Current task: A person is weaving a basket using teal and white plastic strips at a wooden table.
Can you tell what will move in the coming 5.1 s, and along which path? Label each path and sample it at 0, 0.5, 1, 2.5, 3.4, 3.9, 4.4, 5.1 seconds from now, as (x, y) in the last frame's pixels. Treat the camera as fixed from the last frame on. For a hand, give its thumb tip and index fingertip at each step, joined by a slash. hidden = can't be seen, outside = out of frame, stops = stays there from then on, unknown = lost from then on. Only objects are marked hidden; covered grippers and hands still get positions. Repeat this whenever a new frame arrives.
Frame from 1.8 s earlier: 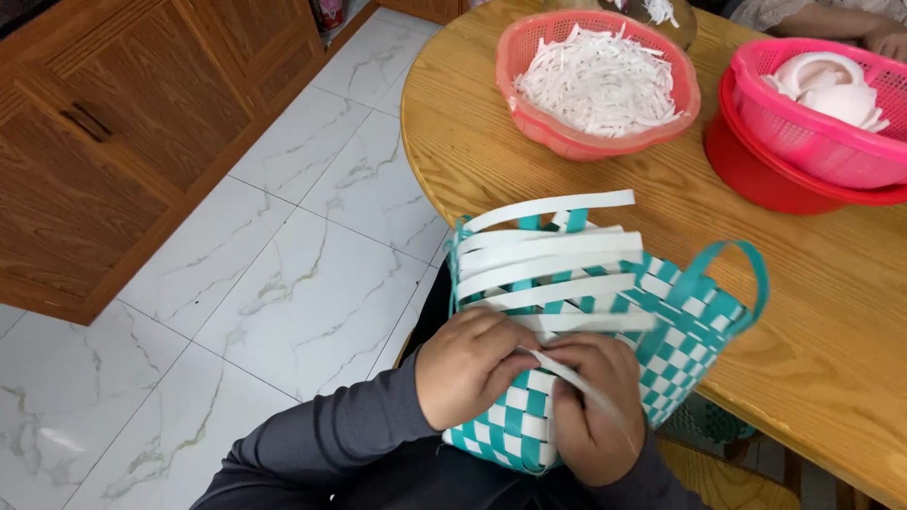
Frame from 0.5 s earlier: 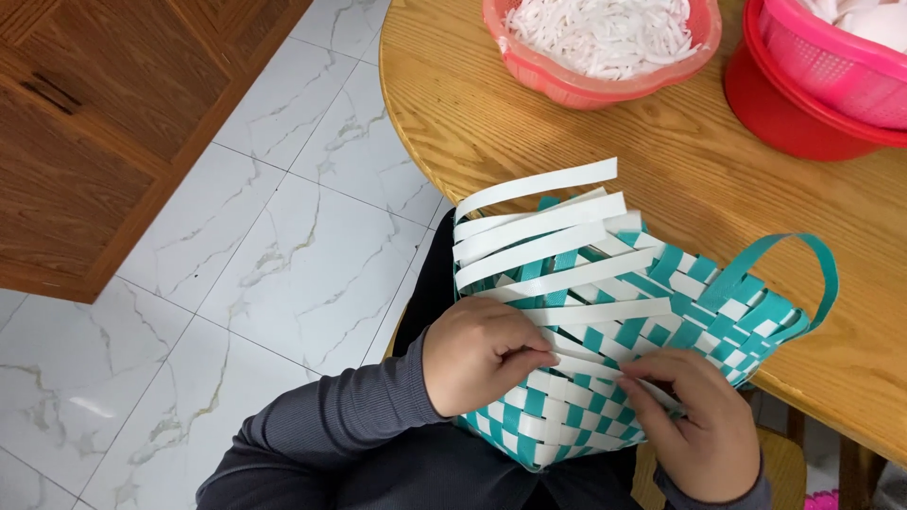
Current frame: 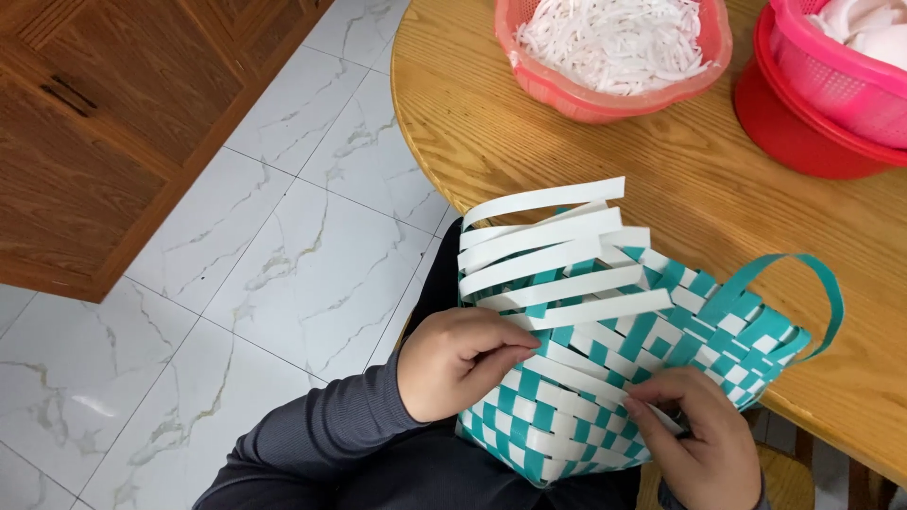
left hand: (532, 354)/(539, 343) (561, 374)/(576, 347) (554, 368)/(546, 368) (541, 379)/(521, 384) (540, 380)/(525, 386) (535, 379)/(517, 382) (538, 381)/(523, 387) (608, 400)/(584, 387)
right hand: (631, 403)/(631, 395) (634, 405)/(642, 398) (617, 380)/(598, 356) (543, 365)/(598, 387) (551, 394)/(570, 368) (558, 372)/(579, 360) (563, 396)/(573, 367) (610, 383)/(630, 401)

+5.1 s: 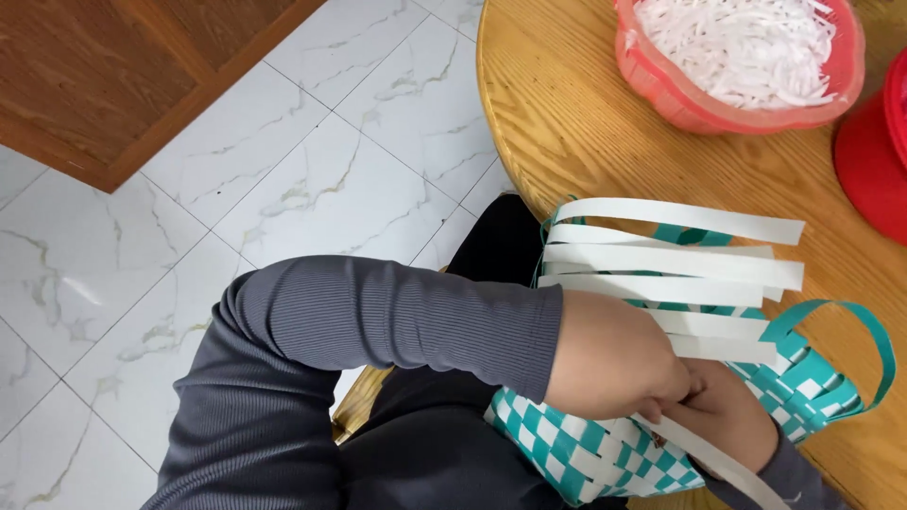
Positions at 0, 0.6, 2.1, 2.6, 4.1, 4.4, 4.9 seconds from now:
teal and white woven basket: (659, 366) (672, 377) (684, 374) (679, 378) (682, 376) (689, 375) (693, 377)
left hand: (655, 415)/(629, 396) (620, 402)/(634, 392) (598, 379)/(597, 384) (635, 387)/(634, 385) (626, 398)/(617, 398) (625, 397)/(619, 396) (624, 372)/(598, 377)
right hand: (647, 396)/(665, 418) (613, 385)/(657, 411) (614, 381)/(623, 380) (612, 383)/(658, 401) (608, 405)/(645, 395) (652, 367)/(640, 372) (628, 383)/(632, 429)

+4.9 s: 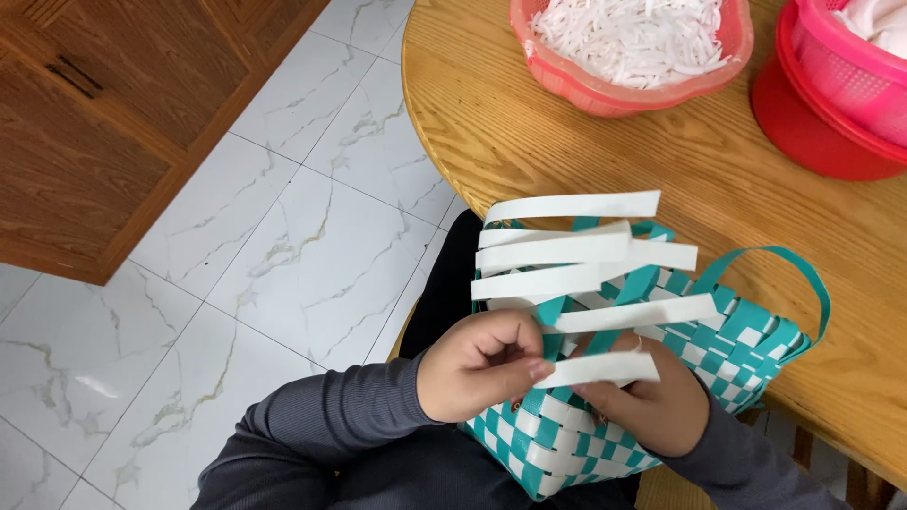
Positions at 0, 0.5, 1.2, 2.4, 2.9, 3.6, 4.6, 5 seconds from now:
teal and white woven basket: (619, 357) (612, 358) (614, 366) (663, 362) (664, 351) (676, 351) (661, 350) (656, 348)
left hand: (549, 366)/(528, 375) (565, 354)/(531, 365) (568, 419)/(567, 416) (566, 381)/(585, 381) (564, 354)/(583, 333) (559, 323)/(573, 326) (529, 302)/(516, 315) (592, 352)/(597, 353)
right hand: (568, 375)/(586, 418) (582, 405)/(566, 407) (626, 371)/(595, 375) (614, 408)/(620, 399) (608, 389)/(607, 389) (612, 398)/(609, 410) (598, 404)/(595, 405) (599, 412)/(598, 406)

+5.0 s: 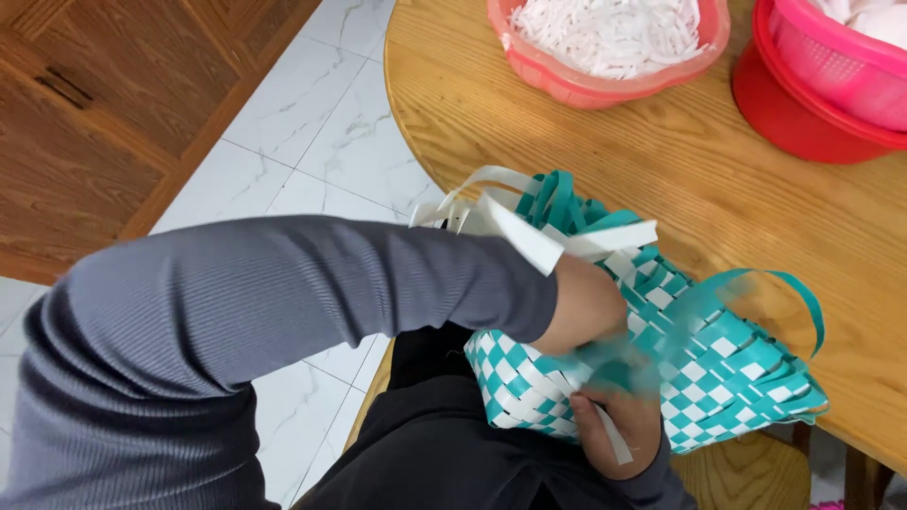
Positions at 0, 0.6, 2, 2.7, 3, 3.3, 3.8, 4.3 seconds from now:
left hand: (573, 340)/(579, 341) (588, 342)/(594, 326) (537, 309)/(563, 278) (531, 356)/(546, 334) (563, 377)/(560, 358) (548, 387)/(550, 364) (528, 364)/(533, 357) (515, 374)/(528, 366)
right hand: (580, 398)/(580, 393) (576, 398)/(574, 375) (580, 369)/(583, 386) (577, 373)/(578, 384) (576, 382)/(575, 387) (658, 396)/(596, 376) (537, 323)/(541, 310) (533, 357)/(531, 355)

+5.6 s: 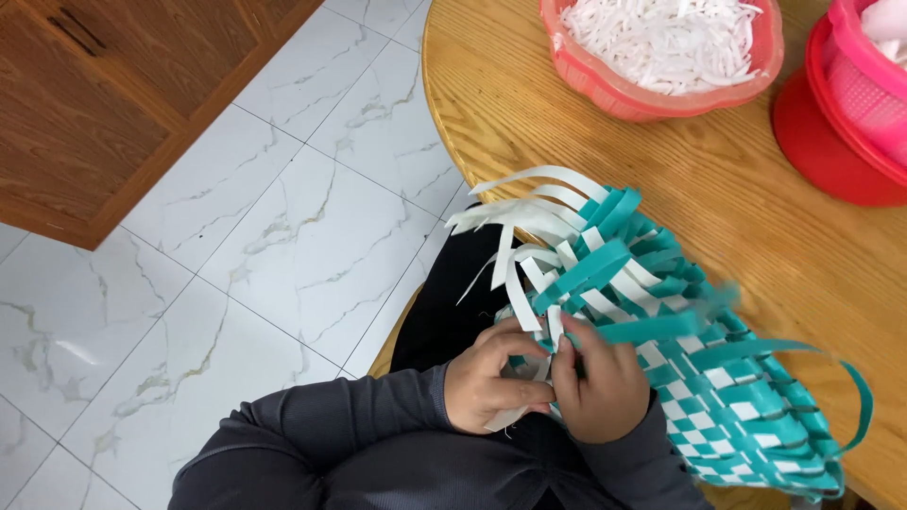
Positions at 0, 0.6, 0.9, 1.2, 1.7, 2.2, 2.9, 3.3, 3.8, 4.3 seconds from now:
teal and white woven basket: (666, 357) (665, 356) (664, 353) (668, 354) (662, 345) (656, 342) (651, 344) (654, 344) (663, 339) (746, 296)
left hand: (547, 408)/(557, 395) (529, 336)/(539, 326) (539, 336)/(569, 296) (548, 338)/(550, 336) (545, 321)/(577, 302) (544, 353)/(562, 285) (532, 304)/(555, 277) (533, 301)/(509, 301) (565, 275)/(550, 284) (889, 142)/(869, 116)
right hand: (563, 344)/(562, 318) (558, 350)/(563, 334) (561, 351)/(565, 345) (565, 339)/(570, 332) (561, 313)/(566, 327) (547, 317)/(543, 321) (548, 325)/(544, 326) (550, 321)/(547, 315) (614, 318)/(622, 307) (887, 242)/(866, 230)

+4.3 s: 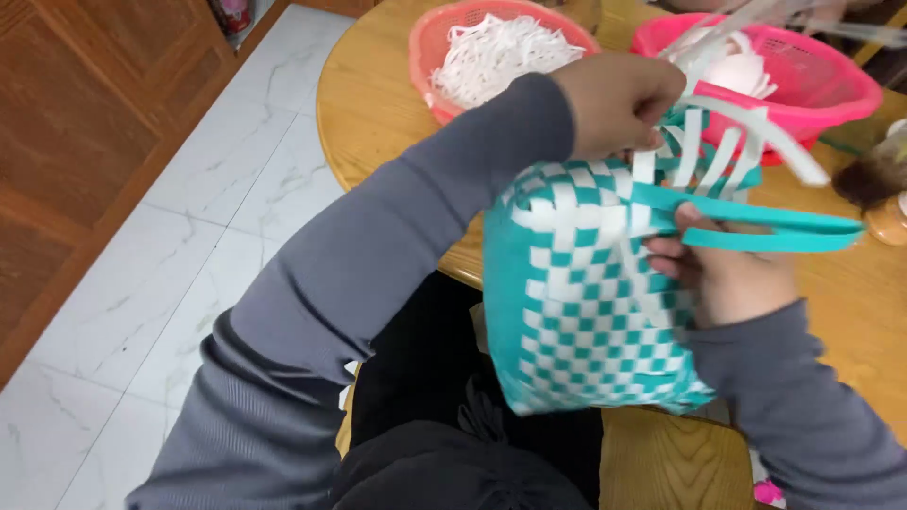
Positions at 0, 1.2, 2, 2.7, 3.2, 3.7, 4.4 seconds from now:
teal and white woven basket: (609, 272) (557, 336) (550, 334) (550, 328) (549, 343) (556, 346) (560, 332)
left hand: (662, 135)/(636, 120) (556, 224)/(540, 222) (552, 219)/(554, 220) (592, 243)/(575, 234) (596, 257)/(577, 253) (597, 258)/(590, 255) (560, 340)/(528, 347)
right hand: (682, 206)/(674, 200) (533, 325)/(527, 333) (598, 260)/(601, 237) (638, 273)/(636, 258) (606, 297)/(623, 277) (585, 304)/(594, 264) (577, 242)/(579, 230)

